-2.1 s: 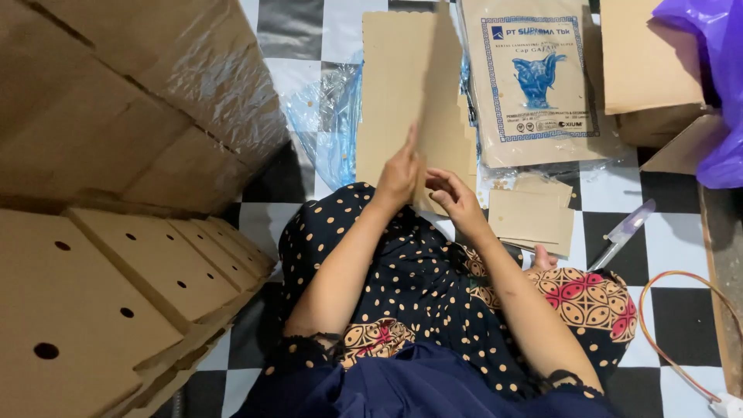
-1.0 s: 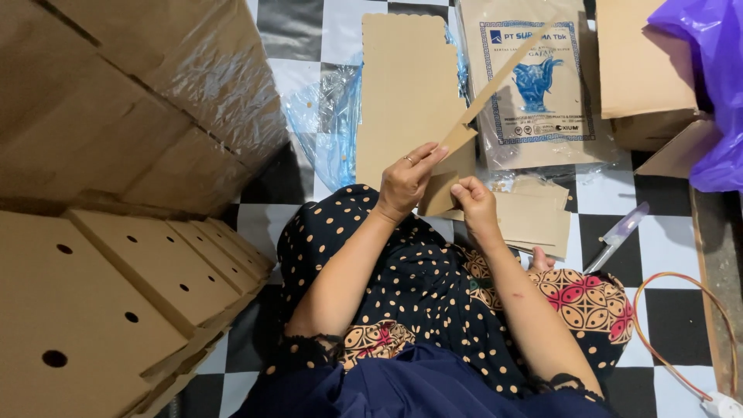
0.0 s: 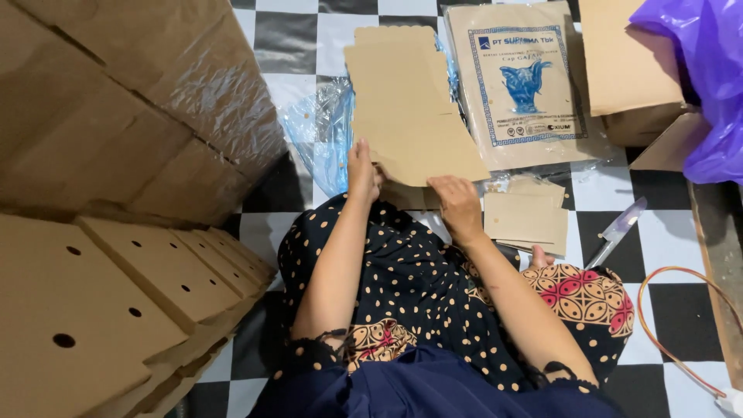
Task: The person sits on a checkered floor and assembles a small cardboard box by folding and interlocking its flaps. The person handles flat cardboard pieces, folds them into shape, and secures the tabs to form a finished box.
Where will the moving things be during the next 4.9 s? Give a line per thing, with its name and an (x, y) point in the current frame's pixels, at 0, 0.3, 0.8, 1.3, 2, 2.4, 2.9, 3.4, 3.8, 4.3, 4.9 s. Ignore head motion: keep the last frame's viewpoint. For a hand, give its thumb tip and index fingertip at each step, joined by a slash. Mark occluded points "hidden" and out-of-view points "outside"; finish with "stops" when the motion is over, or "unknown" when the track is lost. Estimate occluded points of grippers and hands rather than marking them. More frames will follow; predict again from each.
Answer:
brown die-cut cardboard box blank: (409, 125) (409, 130) (409, 123) (413, 119) (411, 123) (410, 138) (409, 147) (412, 138) (415, 141) (412, 133) (410, 112)
left hand: (362, 139)/(357, 143) (370, 176)/(356, 140) (396, 181)/(401, 183) (392, 178)/(407, 175) (401, 180)/(411, 180) (418, 197)/(427, 196) (393, 198)/(395, 181) (440, 209)/(433, 201) (392, 182)/(383, 160) (408, 210)/(392, 179) (388, 166)/(382, 166)
right hand: (442, 192)/(428, 181) (418, 204)/(407, 186) (446, 183)/(442, 177) (462, 179)/(492, 146) (438, 188)/(457, 148) (430, 200)/(438, 159) (427, 220)/(419, 197) (433, 188)/(434, 180) (431, 191)/(431, 181) (441, 198)/(433, 176) (438, 160)/(446, 147)

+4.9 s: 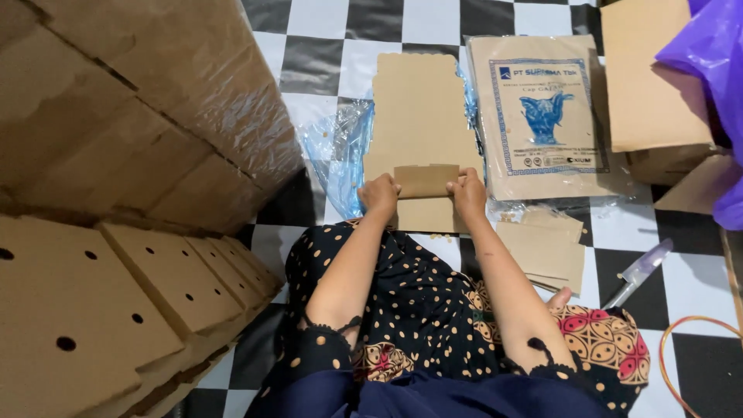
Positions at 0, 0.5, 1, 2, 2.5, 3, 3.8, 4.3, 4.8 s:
brown die-cut cardboard box blank: (424, 137) (420, 140) (419, 143) (417, 144) (419, 145) (418, 141) (437, 140) (445, 143) (444, 139)
left hand: (399, 188)/(393, 187) (435, 220)/(417, 191) (438, 223)/(430, 182) (437, 226)/(430, 181) (433, 220)/(430, 181) (436, 221)/(425, 189) (396, 185)/(391, 178) (427, 220)/(413, 181) (424, 221)/(413, 170)
right hand: (449, 185)/(458, 173) (443, 185)/(459, 177) (472, 189)/(487, 173) (450, 179)/(441, 161) (445, 173)/(443, 165) (440, 187)/(445, 180) (448, 194)/(453, 194) (445, 200)/(450, 202) (444, 203)/(450, 206)

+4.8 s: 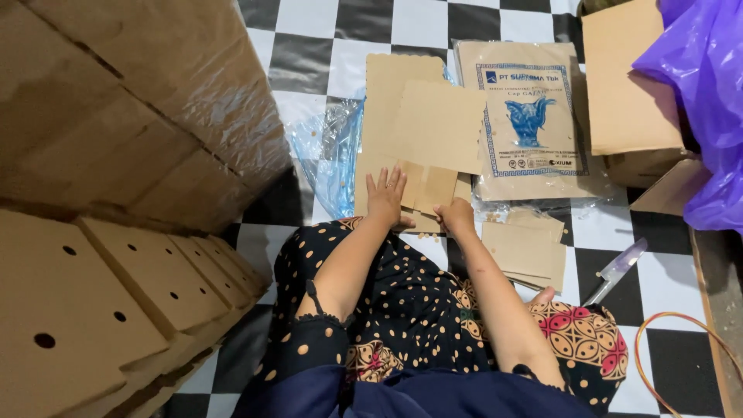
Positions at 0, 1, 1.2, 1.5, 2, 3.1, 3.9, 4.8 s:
brown die-cut cardboard box blank: (435, 145) (429, 165) (427, 170) (425, 164) (427, 169) (431, 170) (426, 171) (451, 144)
left hand: (415, 226)/(404, 175) (398, 201)/(398, 204) (393, 200)/(391, 186) (390, 190)/(385, 178) (395, 189)/(399, 166) (423, 197)/(412, 162) (424, 199)/(411, 165) (449, 186)/(429, 187)
right hand: (435, 208)/(441, 211) (434, 222)/(432, 199) (433, 210)/(436, 204) (435, 198)/(440, 203) (429, 199)/(438, 178) (461, 210)/(473, 195) (437, 209)/(440, 191) (462, 183)/(462, 183)

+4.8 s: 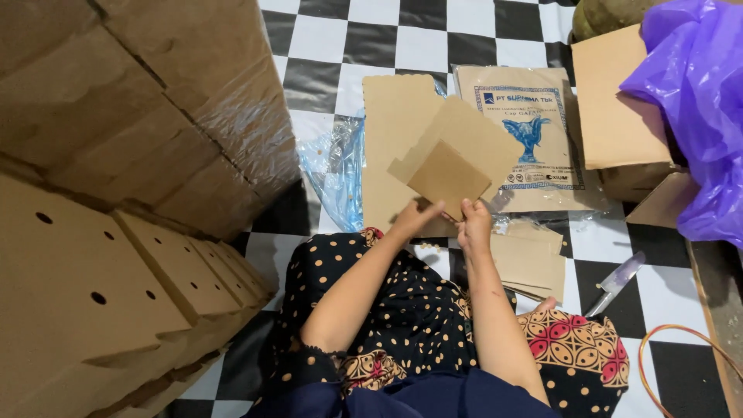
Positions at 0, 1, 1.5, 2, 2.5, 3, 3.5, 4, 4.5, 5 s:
brown die-cut cardboard box blank: (456, 163) (459, 168) (446, 176) (455, 184) (446, 186) (433, 224) (431, 229) (430, 231) (427, 230) (419, 223)
left hand: (456, 201)/(436, 203) (417, 191)/(422, 170) (410, 191)/(417, 181) (428, 212)/(423, 183) (429, 213)/(434, 213) (436, 229)/(438, 225) (441, 217)/(444, 198) (435, 210)/(445, 184) (427, 203)/(427, 194) (390, 201)/(379, 190)
right hand: (467, 200)/(467, 200) (464, 206)/(463, 204) (456, 211)/(457, 212) (465, 208)/(466, 208) (461, 204)/(464, 216) (451, 220)/(467, 208) (442, 219)/(462, 200) (443, 222)/(440, 202) (442, 217)/(446, 186) (442, 214)/(450, 185)

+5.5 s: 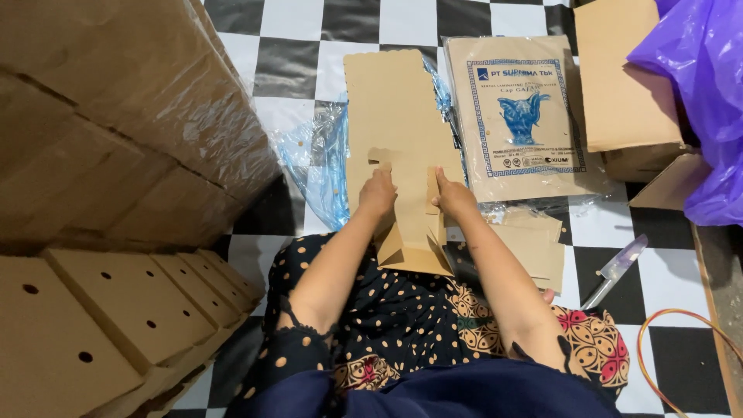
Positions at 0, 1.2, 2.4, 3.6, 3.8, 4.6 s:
left hand: (394, 187)/(386, 181) (389, 168)/(390, 165) (393, 167)/(394, 169) (387, 167)/(387, 171) (385, 158)/(385, 163) (390, 131)/(398, 146)
right hand: (430, 202)/(438, 170) (435, 178)/(432, 156) (434, 174)/(434, 174) (444, 175)/(443, 172) (442, 164)/(445, 165) (455, 162)/(458, 170)

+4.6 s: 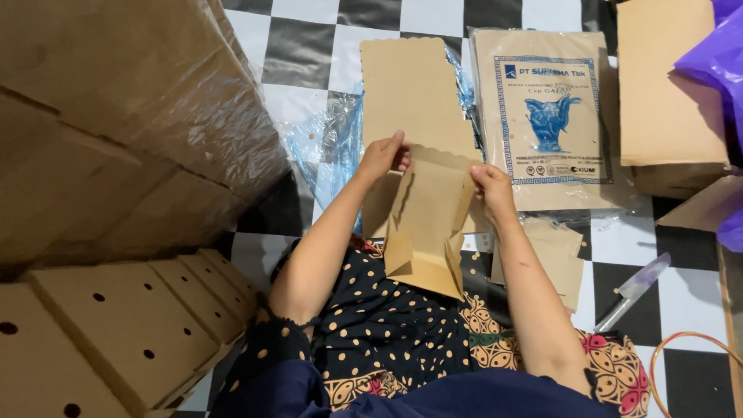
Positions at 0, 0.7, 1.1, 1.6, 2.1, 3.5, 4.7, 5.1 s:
brown die-cut cardboard box blank: (430, 221) (417, 218) (434, 196) (434, 203) (425, 230) (417, 184) (430, 201) (443, 209)
left hand: (407, 132)/(413, 148) (409, 143)/(405, 148) (416, 157)/(410, 163) (409, 194)/(406, 176) (405, 189)/(401, 187) (390, 157)/(378, 162) (437, 233)/(432, 236) (485, 245)/(488, 243)
right hand: (472, 167)/(475, 175) (461, 180)/(464, 192) (451, 202)/(459, 202) (448, 204)/(461, 194) (452, 206)/(455, 209) (508, 220)/(495, 208) (464, 251)/(461, 244) (509, 249)/(499, 242)

